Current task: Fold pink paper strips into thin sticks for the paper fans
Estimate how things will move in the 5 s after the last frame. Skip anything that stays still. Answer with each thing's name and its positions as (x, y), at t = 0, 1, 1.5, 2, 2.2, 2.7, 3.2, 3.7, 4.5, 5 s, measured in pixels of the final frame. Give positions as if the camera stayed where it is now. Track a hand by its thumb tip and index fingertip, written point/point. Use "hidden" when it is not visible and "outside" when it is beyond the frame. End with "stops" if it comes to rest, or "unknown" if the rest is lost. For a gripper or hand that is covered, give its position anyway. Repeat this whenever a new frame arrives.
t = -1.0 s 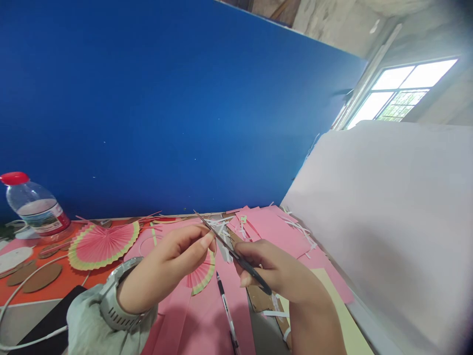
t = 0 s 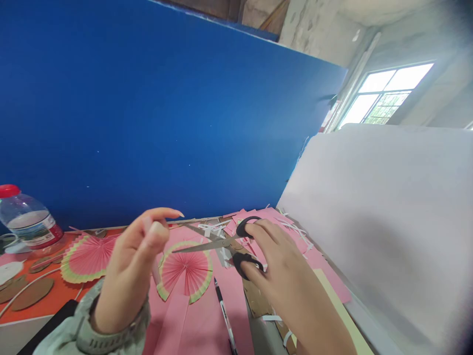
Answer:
black-handled scissors: (228, 244) (221, 271) (290, 250) (290, 257) stops
pink paper strip: (156, 268) (191, 265) (161, 294) hidden hidden hidden hidden hidden hidden (185, 294)
left hand: (164, 220)/(179, 216) (187, 257)/(201, 268) (180, 242)/(201, 244) (200, 233)/(214, 237) (219, 242)/(232, 246) (229, 249)/(233, 265) (220, 241)/(240, 248) (222, 239)/(238, 238) (216, 234)/(228, 225) (209, 235)/(228, 231)
right hand: (252, 255)/(239, 237) (252, 279)/(242, 274) (293, 252)/(294, 248) unknown

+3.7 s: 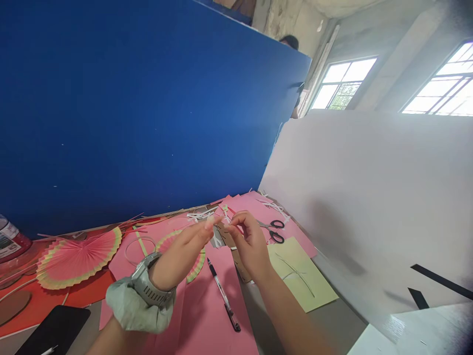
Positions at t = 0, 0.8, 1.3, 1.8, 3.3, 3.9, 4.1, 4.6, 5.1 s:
pink paper strip: hidden hidden (183, 267) (172, 244) (250, 192) (245, 188) (230, 190) (190, 178) (183, 191)
white tape backing strip: hidden hidden hidden hidden (252, 192) (246, 188) (230, 190) (190, 178) (183, 191)
left hand: (213, 217)/(226, 216) (206, 212)/(216, 206) (200, 213)/(217, 209) (157, 197)/(184, 189) (230, 249)/(233, 268) (228, 253)/(244, 259) (227, 254)/(239, 267) (189, 233)/(203, 226) (193, 233)/(205, 232)
right hand: (228, 220)/(230, 225) (233, 235)/(235, 231) (233, 234)/(236, 231) (203, 224)/(199, 242) (233, 217)/(243, 236) (233, 217)/(241, 236) (231, 222)/(242, 218) (217, 228)/(202, 224) (214, 227)/(194, 219)

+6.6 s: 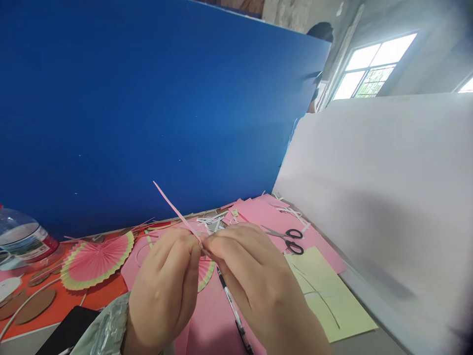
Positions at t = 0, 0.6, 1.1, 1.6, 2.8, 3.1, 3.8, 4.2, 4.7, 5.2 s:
pink paper strip: (177, 211) (178, 214) (190, 221) (215, 197) (304, 197) (333, 197) (282, 208) (250, 215) (202, 218) (187, 217)
white tape backing strip: hidden hidden hidden (215, 198) (304, 198) (333, 198) (282, 209) (251, 215) (202, 218) (212, 214)
left hand: (188, 251)/(204, 260) (190, 251)/(203, 262) (190, 247)/(204, 262) (182, 242)/(193, 267) (226, 258)/(230, 283) (227, 262)/(242, 260) (216, 263)/(240, 275) (214, 268)/(231, 289) (200, 250)/(214, 254) (201, 252)/(212, 250)
right hand: (218, 250)/(202, 253) (215, 250)/(201, 250) (213, 251)/(201, 250) (226, 242)/(221, 228) (264, 213)/(264, 239) (288, 205)/(290, 233) (256, 216)/(255, 240) (238, 217)/(250, 247) (221, 248)/(204, 238) (225, 245)/(209, 246)

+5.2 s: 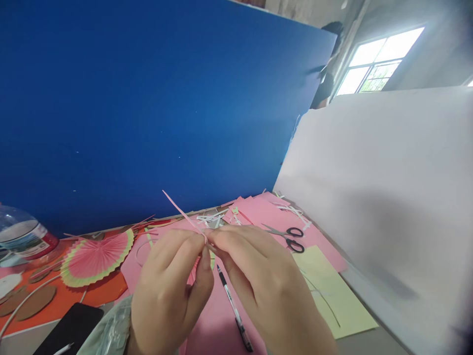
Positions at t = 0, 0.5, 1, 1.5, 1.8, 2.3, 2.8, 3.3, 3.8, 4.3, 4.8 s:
pink paper strip: (185, 215) (183, 215) (225, 216) (205, 229) (204, 221) (226, 229) (261, 205) (305, 199) (227, 229) (216, 231) (220, 240)
white tape backing strip: (210, 212) (221, 209) (231, 205) (254, 200) (265, 206) hidden hidden hidden hidden hidden hidden
left hand: (199, 251)/(211, 250) (199, 249)/(211, 247) (204, 257)/(214, 275) (147, 250)/(160, 289) (134, 250)/(147, 285) (167, 246)/(186, 294) (219, 258)/(233, 280) (220, 246)/(224, 268) (222, 253)/(227, 271) (214, 242)/(218, 261) (217, 248)/(228, 252)
right hand: (223, 244)/(208, 245) (221, 243)/(206, 247) (241, 232)/(227, 230) (270, 195)/(267, 201) (277, 203)/(280, 206) (243, 224)/(236, 231) (245, 215)/(244, 232) (245, 224)/(251, 249) (227, 266)/(238, 274) (226, 245)/(235, 265) (227, 246)/(234, 262)

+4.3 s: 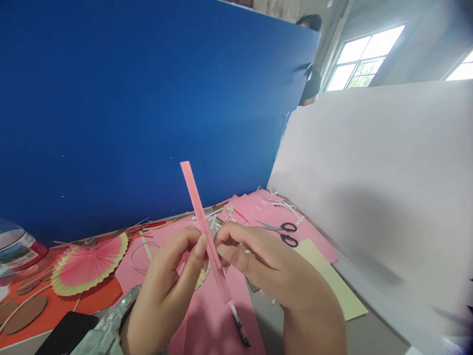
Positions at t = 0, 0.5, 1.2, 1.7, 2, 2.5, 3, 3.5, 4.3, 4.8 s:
pink paper strip: (205, 231) (210, 240) (208, 242) (213, 248) (209, 250) (208, 251) (208, 246) (207, 245) (197, 264) (198, 275)
left hand: (205, 242)/(209, 260) (207, 248)/(219, 250) (206, 254)/(216, 259) (204, 261)/(221, 264) (199, 248)/(221, 246) (205, 252)/(219, 254) (203, 252)/(213, 255) (203, 258)/(208, 267) (190, 243)/(188, 260) (189, 248)/(189, 265)
right hand: (215, 244)/(225, 264) (216, 245)/(224, 260) (220, 246)/(226, 260) (222, 247)/(230, 260) (219, 251)/(227, 264) (218, 253)/(228, 269) (215, 251)/(232, 267) (211, 251)/(226, 268) (205, 268)/(223, 283) (209, 247)/(215, 263)

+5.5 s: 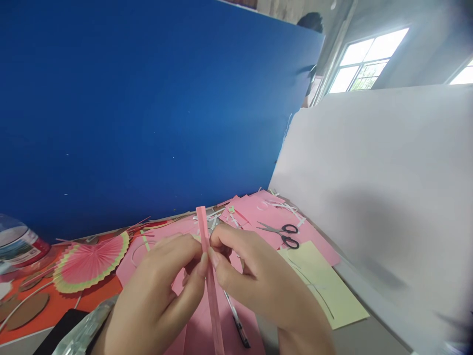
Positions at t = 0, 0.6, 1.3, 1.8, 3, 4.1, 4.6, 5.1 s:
pink paper strip: (211, 281) (213, 281) (213, 285) (210, 288) (219, 294) (211, 295) (216, 298) (210, 301)
left hand: (205, 261)/(201, 282) (204, 257)/(200, 278) (197, 247)/(198, 264) (203, 249)/(204, 266) (210, 262)/(209, 278) (208, 254)/(207, 274) (205, 257)/(207, 276) unknown
right hand: (216, 255)/(223, 267) (218, 255)/(229, 267) (217, 261)/(232, 275) (216, 261)/(233, 275) (225, 249)/(242, 261) (222, 257)/(235, 274) (223, 258)/(238, 270) (222, 249)/(243, 272)

